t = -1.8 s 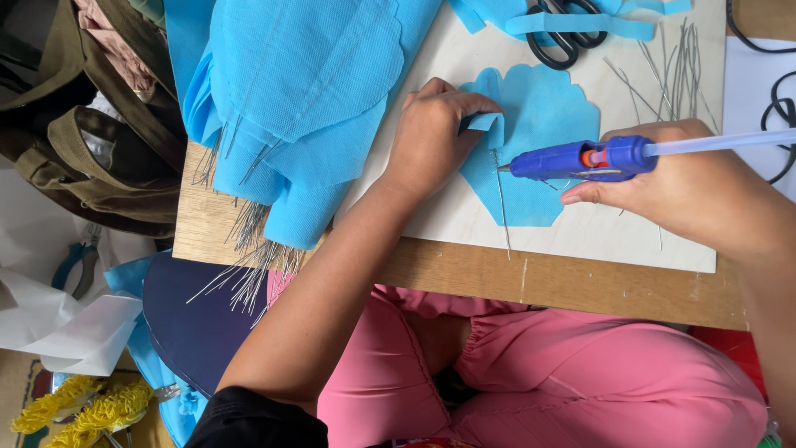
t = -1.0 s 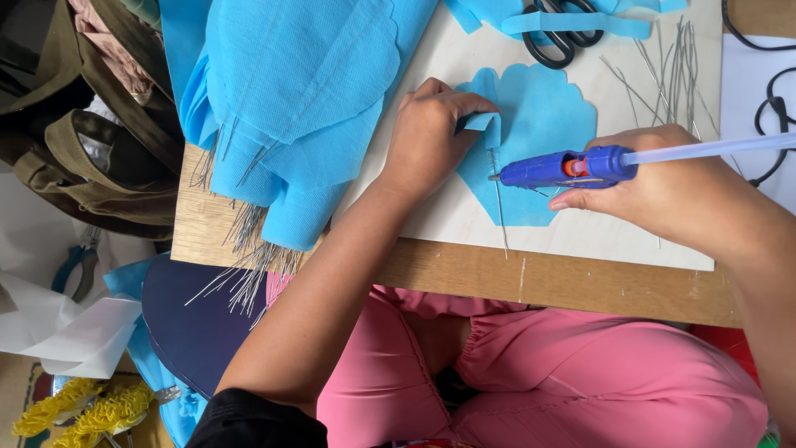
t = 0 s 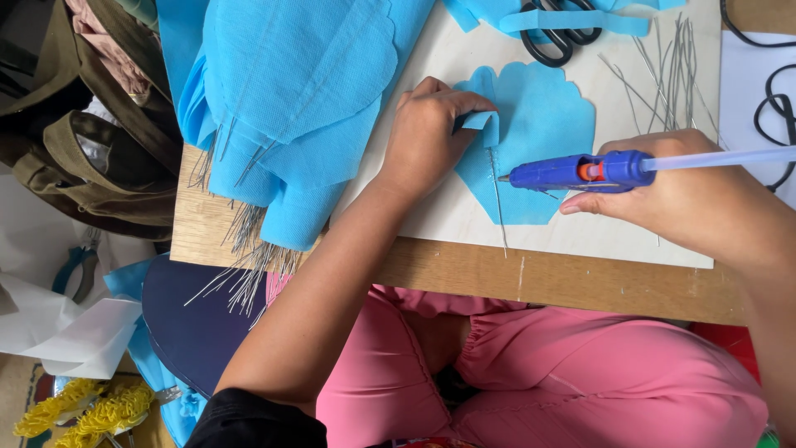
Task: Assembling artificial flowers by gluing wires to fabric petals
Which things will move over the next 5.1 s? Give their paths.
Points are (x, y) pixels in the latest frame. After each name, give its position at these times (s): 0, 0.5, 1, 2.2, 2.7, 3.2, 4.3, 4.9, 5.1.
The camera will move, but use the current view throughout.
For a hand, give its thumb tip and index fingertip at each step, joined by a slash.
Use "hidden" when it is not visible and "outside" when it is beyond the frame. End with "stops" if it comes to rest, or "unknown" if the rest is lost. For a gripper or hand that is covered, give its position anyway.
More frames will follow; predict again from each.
blue hot glue gun: (587, 172) (577, 220) (618, 204) (789, 171) stops
narrow blue fabric strip: (488, 124) (487, 124) (489, 121) (505, 113) (489, 147) (487, 150) (488, 154) (488, 156) (486, 150)
left hand: (469, 133)/(494, 108) (467, 133)/(494, 109) (470, 128)/(495, 104) (486, 131)/(495, 120) (468, 134)/(489, 116) (469, 131)/(490, 119) (486, 139)/(496, 113) (487, 154)/(502, 112) (486, 164)/(503, 112)
right hand: (559, 207)/(610, 209) (579, 247)/(591, 204) (662, 200)/(649, 186) (504, 121)/(510, 100) (503, 186)/(499, 186) (495, 203)/(492, 204) (489, 209)/(490, 206) (486, 204)/(488, 210) (477, 213)/(489, 211)

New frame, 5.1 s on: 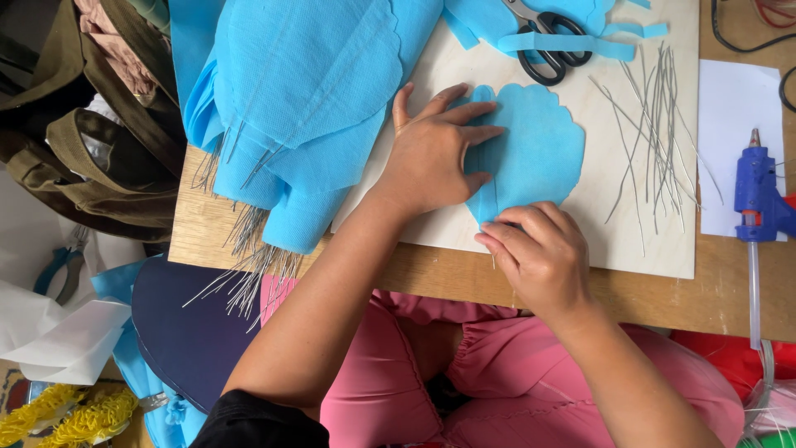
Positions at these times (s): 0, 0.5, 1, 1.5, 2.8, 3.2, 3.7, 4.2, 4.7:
left hand: (485, 182)/(502, 134) (465, 162)/(496, 134) (456, 163)/(496, 135) (456, 162)/(495, 133) (446, 145)/(480, 108) (446, 142)/(474, 114) (450, 144)/(466, 135) (454, 142)/(461, 136) (455, 137)/(465, 131)
right hand: (478, 229)/(489, 227) (500, 192)/(486, 163) (513, 208)/(488, 174) (514, 220)/(487, 185) (520, 214)/(489, 170) (513, 195)/(492, 152) (504, 130)/(488, 89) (502, 160)/(478, 112) (565, 200)/(541, 144)

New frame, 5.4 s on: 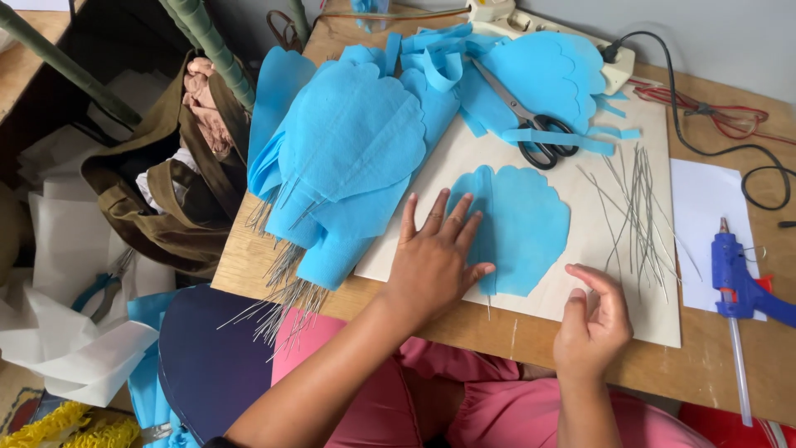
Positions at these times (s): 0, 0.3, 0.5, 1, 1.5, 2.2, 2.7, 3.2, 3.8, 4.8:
left hand: (494, 266)/(478, 213) (477, 276)/(477, 225) (478, 279)/(481, 239) (474, 274)/(477, 238) (473, 276)/(477, 237) (473, 277)/(478, 237) (474, 275)/(468, 223) (492, 233)/(495, 187) (497, 240)/(488, 183) (488, 247)/(470, 175)
right hand: (579, 291)/(574, 271) (512, 238)/(508, 231) (488, 218)/(487, 214) (485, 198)/(487, 199) (476, 219)/(480, 218) (479, 214)/(480, 209) (511, 208)/(505, 195) (570, 285)/(565, 271) (528, 282)/(517, 255) (498, 236)/(486, 206)

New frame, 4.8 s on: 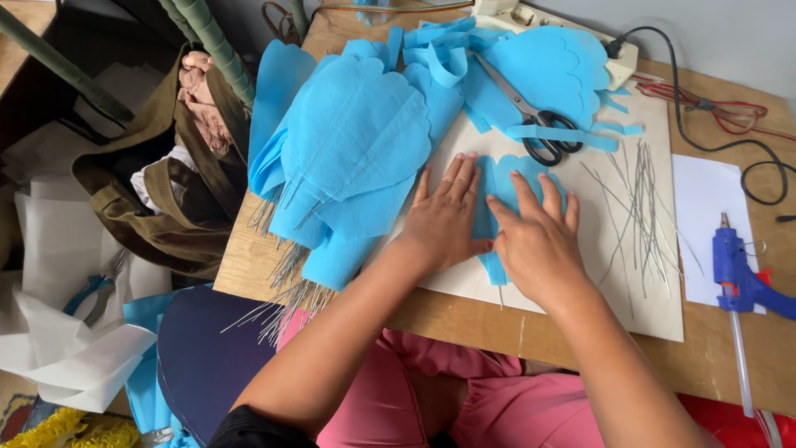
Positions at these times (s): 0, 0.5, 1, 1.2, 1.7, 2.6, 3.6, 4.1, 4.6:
left hand: (496, 245)/(476, 172) (502, 243)/(469, 177) (505, 243)/(469, 178) (505, 243)/(470, 179) (508, 246)/(470, 181) (496, 291)/(502, 242) (499, 307)/(515, 248) (487, 312)/(508, 254) (501, 301)/(495, 278)
right hand: (506, 233)/(493, 203) (511, 225)/(491, 190) (518, 187)/(488, 158) (521, 197)/(492, 166) (521, 188)/(487, 154) (529, 279)/(528, 255) (568, 281)/(559, 274) (776, 303)/(764, 282) (773, 314)/(768, 262)

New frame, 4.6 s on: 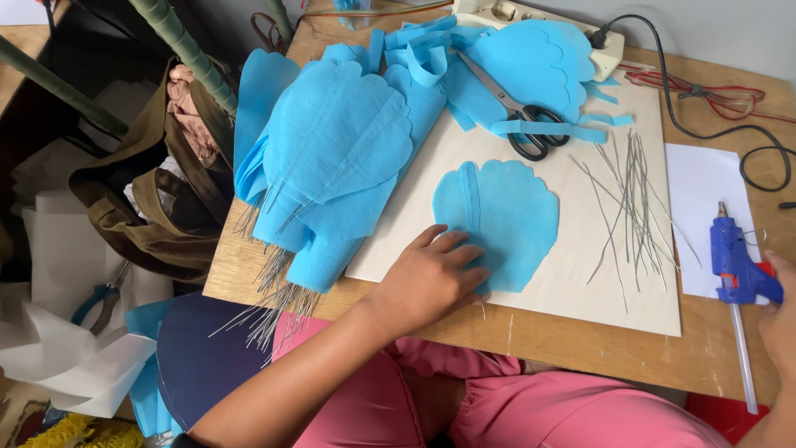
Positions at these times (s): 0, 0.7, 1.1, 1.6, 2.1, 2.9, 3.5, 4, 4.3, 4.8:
blue hot glue gun: (734, 260) (731, 262) (694, 260) (625, 256) (537, 242) (526, 247) (532, 248) (529, 250) (531, 249) (523, 251)
left hand: (483, 297)/(476, 274) (479, 232)/(485, 226) (477, 227)/(482, 219) (467, 222)/(477, 217) stops
right hand: (774, 303)/(766, 250) (732, 291)/(744, 255) (754, 296)/(757, 244) (631, 287)/(620, 257) (542, 274)/(568, 271) (536, 275)/(553, 273) (540, 276)/(556, 272) (538, 276)/(558, 273) (541, 275)/(565, 274) (532, 275)/(556, 275)

